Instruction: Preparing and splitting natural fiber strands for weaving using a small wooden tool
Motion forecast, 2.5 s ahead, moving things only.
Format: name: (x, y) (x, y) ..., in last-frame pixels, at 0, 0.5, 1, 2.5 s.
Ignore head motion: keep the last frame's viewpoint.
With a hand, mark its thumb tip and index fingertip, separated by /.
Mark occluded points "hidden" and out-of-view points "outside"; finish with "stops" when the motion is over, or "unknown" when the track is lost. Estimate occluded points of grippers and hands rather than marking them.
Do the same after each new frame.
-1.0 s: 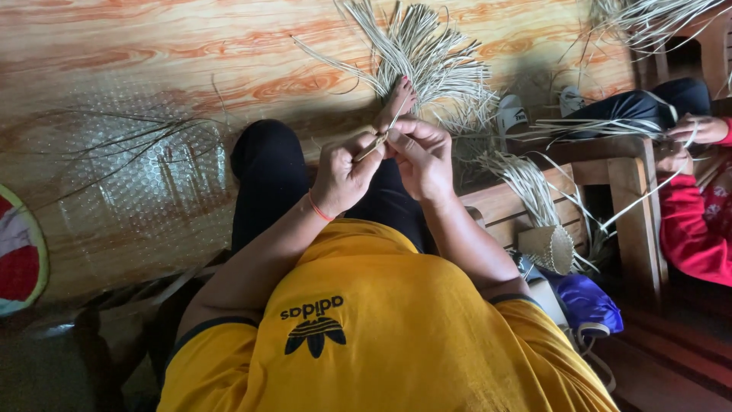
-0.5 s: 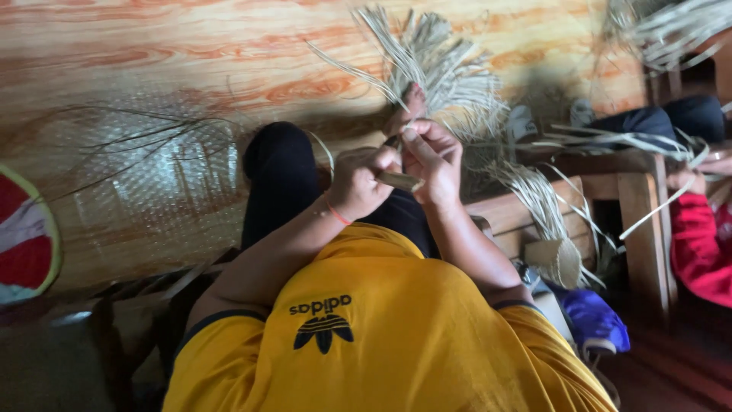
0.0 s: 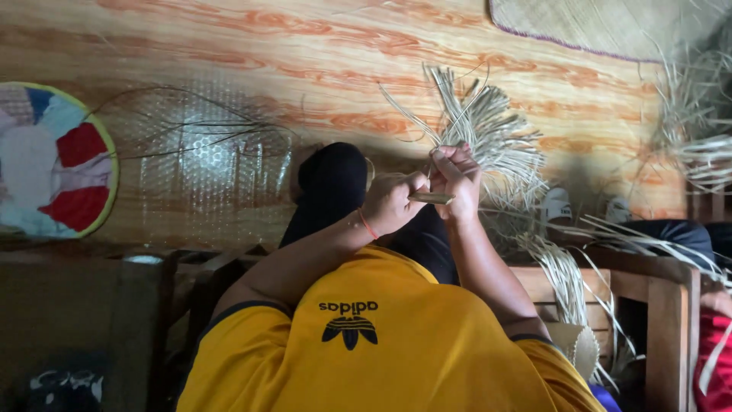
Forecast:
small wooden splitting tool: (428, 198) (410, 181) (394, 166) (413, 177)
thin pale fiber strand: (432, 167) (409, 158) (401, 145) (414, 184)
left hand: (432, 181)/(421, 192) (412, 180)/(396, 191) (400, 167)/(389, 184) (408, 184)/(408, 193)
right hand: (438, 149)/(435, 150) (411, 145)/(409, 148) (399, 155)/(396, 157) (419, 177)/(418, 177)

